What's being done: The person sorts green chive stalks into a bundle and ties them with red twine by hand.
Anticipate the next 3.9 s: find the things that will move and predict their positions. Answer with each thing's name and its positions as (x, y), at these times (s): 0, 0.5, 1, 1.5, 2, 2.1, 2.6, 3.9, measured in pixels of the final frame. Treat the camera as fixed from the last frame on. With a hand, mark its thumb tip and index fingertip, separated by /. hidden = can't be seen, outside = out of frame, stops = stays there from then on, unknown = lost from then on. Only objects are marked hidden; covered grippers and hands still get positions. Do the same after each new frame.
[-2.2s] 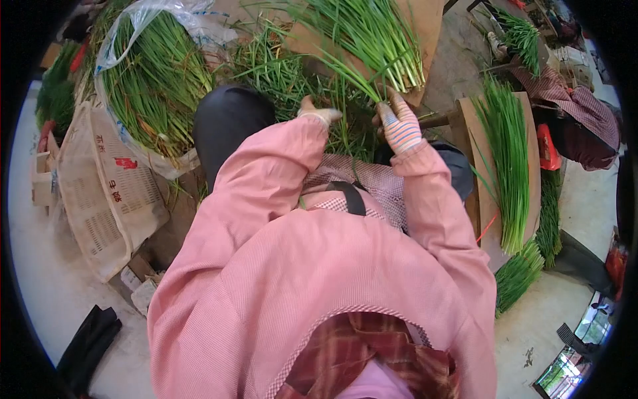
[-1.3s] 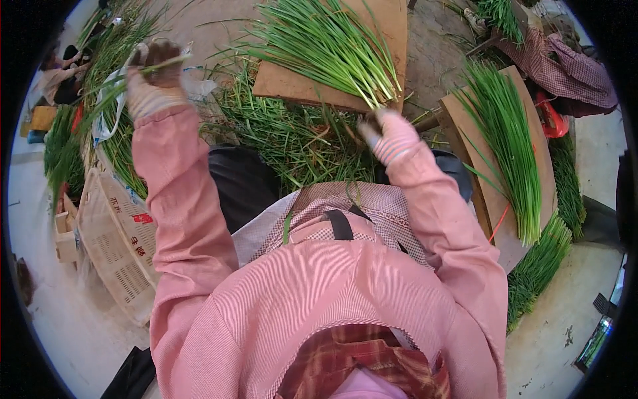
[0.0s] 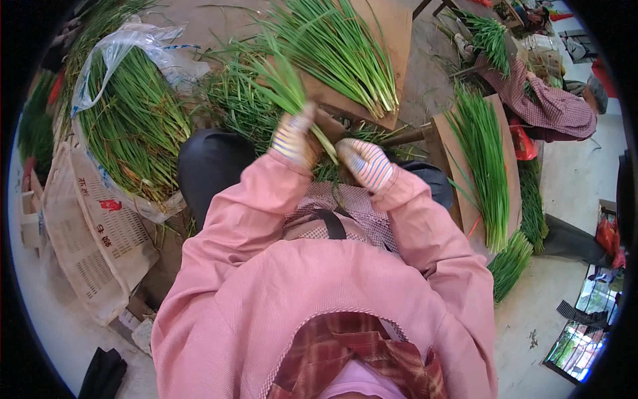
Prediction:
bunch of green chives: (287, 90) (278, 96) (313, 82) (280, 93) (311, 90) (301, 89) (293, 53) (269, 94)
left hand: (307, 101)/(318, 93) (315, 93)/(323, 97) (323, 98)/(325, 106) (298, 103)/(302, 104) (323, 110)/(325, 109) (319, 104)/(321, 107) (311, 67)/(303, 74) (292, 112)/(290, 118)
right hand: (344, 147)/(339, 149) (368, 113)/(374, 99) (341, 140)/(341, 135) (333, 121)/(337, 113) (342, 105)/(331, 103) (355, 104)/(347, 103) (355, 155)/(362, 134) (335, 136)/(334, 135)

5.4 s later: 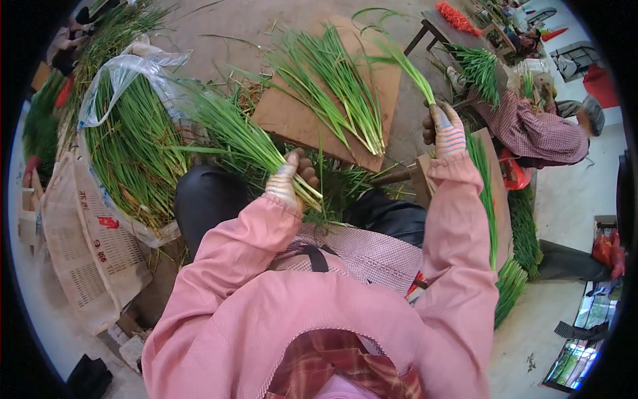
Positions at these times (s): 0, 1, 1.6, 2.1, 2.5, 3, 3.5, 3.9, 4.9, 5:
bunch of green chives: (244, 135) (274, 136) (210, 108) (275, 137) (288, 129) (237, 100) (285, 124) (245, 104) (209, 114) (202, 113)
left hand: (292, 154)/(299, 150) (310, 150)/(309, 158) (249, 110)/(248, 119) (309, 158)/(308, 158) (315, 157)/(314, 162) (282, 114)/(281, 124) (318, 144)/(322, 146) (295, 123)/(289, 121) (263, 118)/(260, 114) (265, 123)/(261, 114)
right hand: (425, 108)/(421, 108) (342, 175)/(343, 162) (339, 198)/(341, 192) (350, 156)/(360, 153) (323, 181)/(324, 180) (338, 187)/(346, 185) (328, 166)/(325, 165) (367, 144)/(378, 135) (465, 55)/(464, 51) (463, 42)/(460, 37)

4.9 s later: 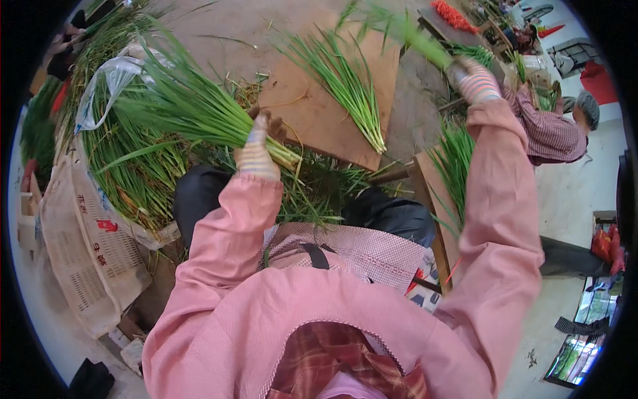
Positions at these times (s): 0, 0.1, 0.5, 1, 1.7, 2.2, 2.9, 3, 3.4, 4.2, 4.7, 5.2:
bunch of green chives: (207, 115) (200, 115) (231, 129) (261, 153) (260, 165) (183, 155) (253, 76) (253, 86) (270, 122) (266, 127) (288, 137) (268, 129)
left hand: (261, 119)/(258, 114) (263, 124)/(259, 115) (282, 142)/(280, 133) (312, 182)/(311, 176) (304, 207)/(292, 192) (207, 199)/(206, 174) (293, 114)/(286, 90) (298, 122)/(291, 108) (301, 141)/(296, 131) (297, 142)/(301, 141) (309, 156)/(313, 159) (302, 147)/(298, 143)
right hand: (463, 54)/(461, 50) (461, 41)/(457, 36) outside (356, 158)/(356, 157) (310, 134)/(306, 104) (385, 54)/(384, 52) (310, 168)/(310, 158) (363, 144)/(366, 138) (375, 141)/(387, 135) (471, 57)/(464, 53) (327, 215)/(323, 204) (319, 164)/(318, 161)

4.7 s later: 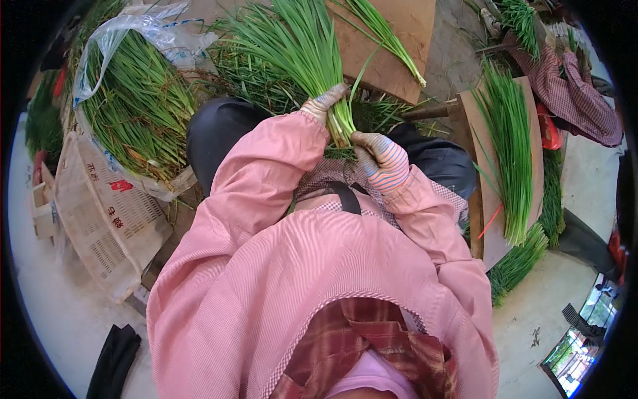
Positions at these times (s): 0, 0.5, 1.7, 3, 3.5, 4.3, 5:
bunch of green chives: (311, 62) (287, 55) (265, 26) (297, 71) (301, 70) (218, 76) (193, 78)
loose green chive stalks: (387, 38) (387, 38) (381, 26) (369, 46) (348, 46) (300, 47) (246, 37)
left hand: (337, 84)/(342, 88) (329, 73)/(323, 70) (331, 52)/(319, 43) (347, 94)/(342, 90) (343, 101)/(351, 103) (278, 139)/(266, 117) (228, 104)/(239, 80)
right hand: (359, 151)/(355, 139) (349, 93)/(348, 90) (415, 78)/(425, 69) (389, 94)/(381, 97) (350, 109)/(351, 106) (350, 67)/(353, 43) (391, 134)/(387, 117)

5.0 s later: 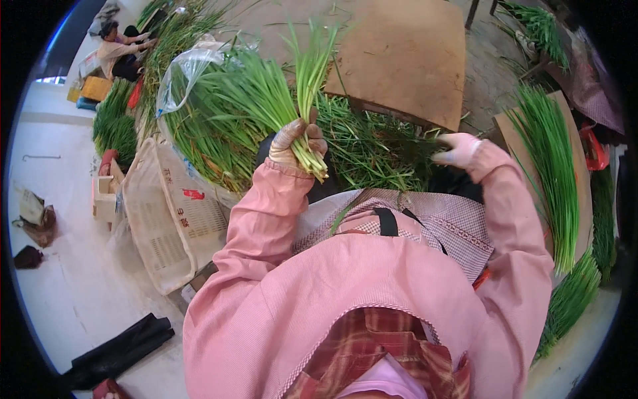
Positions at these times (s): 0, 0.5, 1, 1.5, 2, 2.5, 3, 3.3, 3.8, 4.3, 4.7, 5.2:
bunch of green chives: (271, 102) (329, 114) (305, 104) (326, 93) (324, 99) (386, 111) (387, 111) (408, 103) (464, 25) (393, 45) (381, 85) (415, 96)
loose green chive stalks: (309, 75) (393, 102) (375, 91) (370, 76) (373, 85) hidden hidden hidden hidden hidden hidden hidden
left hand: (297, 124)/(306, 107) (360, 150)/(359, 135) (337, 140)/(333, 121) (357, 113)/(357, 112) (354, 118)/(355, 117) (396, 153)/(395, 149) (393, 167)/(392, 147) (376, 173)/(373, 149) (425, 92)/(414, 65) (415, 64)/(415, 53) (403, 98)/(404, 87) (400, 105)/(417, 94)
right hand: (438, 162)/(436, 147) (376, 136)/(373, 114) (482, 49)/(478, 49) (412, 107)/(410, 103) (482, 104)/(488, 101) (406, 114)/(399, 118) (403, 130)/(393, 132) (376, 134)/(386, 119) (415, 48)/(426, 34) (402, 83)/(390, 69) (427, 150)/(420, 132) (416, 178)/(415, 165)

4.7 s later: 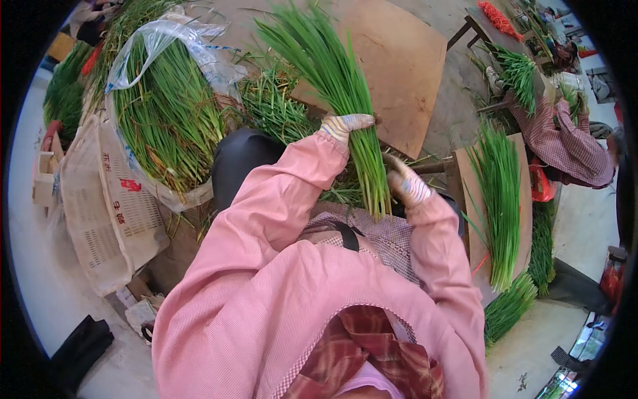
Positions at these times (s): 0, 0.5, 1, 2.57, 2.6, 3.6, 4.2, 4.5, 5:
bunch of green chives: (344, 100) (377, 118) (345, 121) (506, 191) (505, 190) (491, 177) (496, 170) stops
left hand: (369, 121)/(371, 109) (367, 129)/(384, 120) (368, 136)/(373, 130) (515, 137)/(508, 135) (513, 129)/(502, 126) (489, 247)/(509, 243) (401, 241)/(420, 229) (253, 186)/(244, 167) (203, 86)/(202, 68)
right hand: (384, 176)/(376, 155) (368, 201)/(367, 187) (370, 210)/(382, 190) (511, 266)/(524, 254) (510, 265)/(522, 252) (490, 263)/(515, 247) (520, 181)/(532, 162) (269, 103)/(272, 93) (231, 110)/(230, 83)

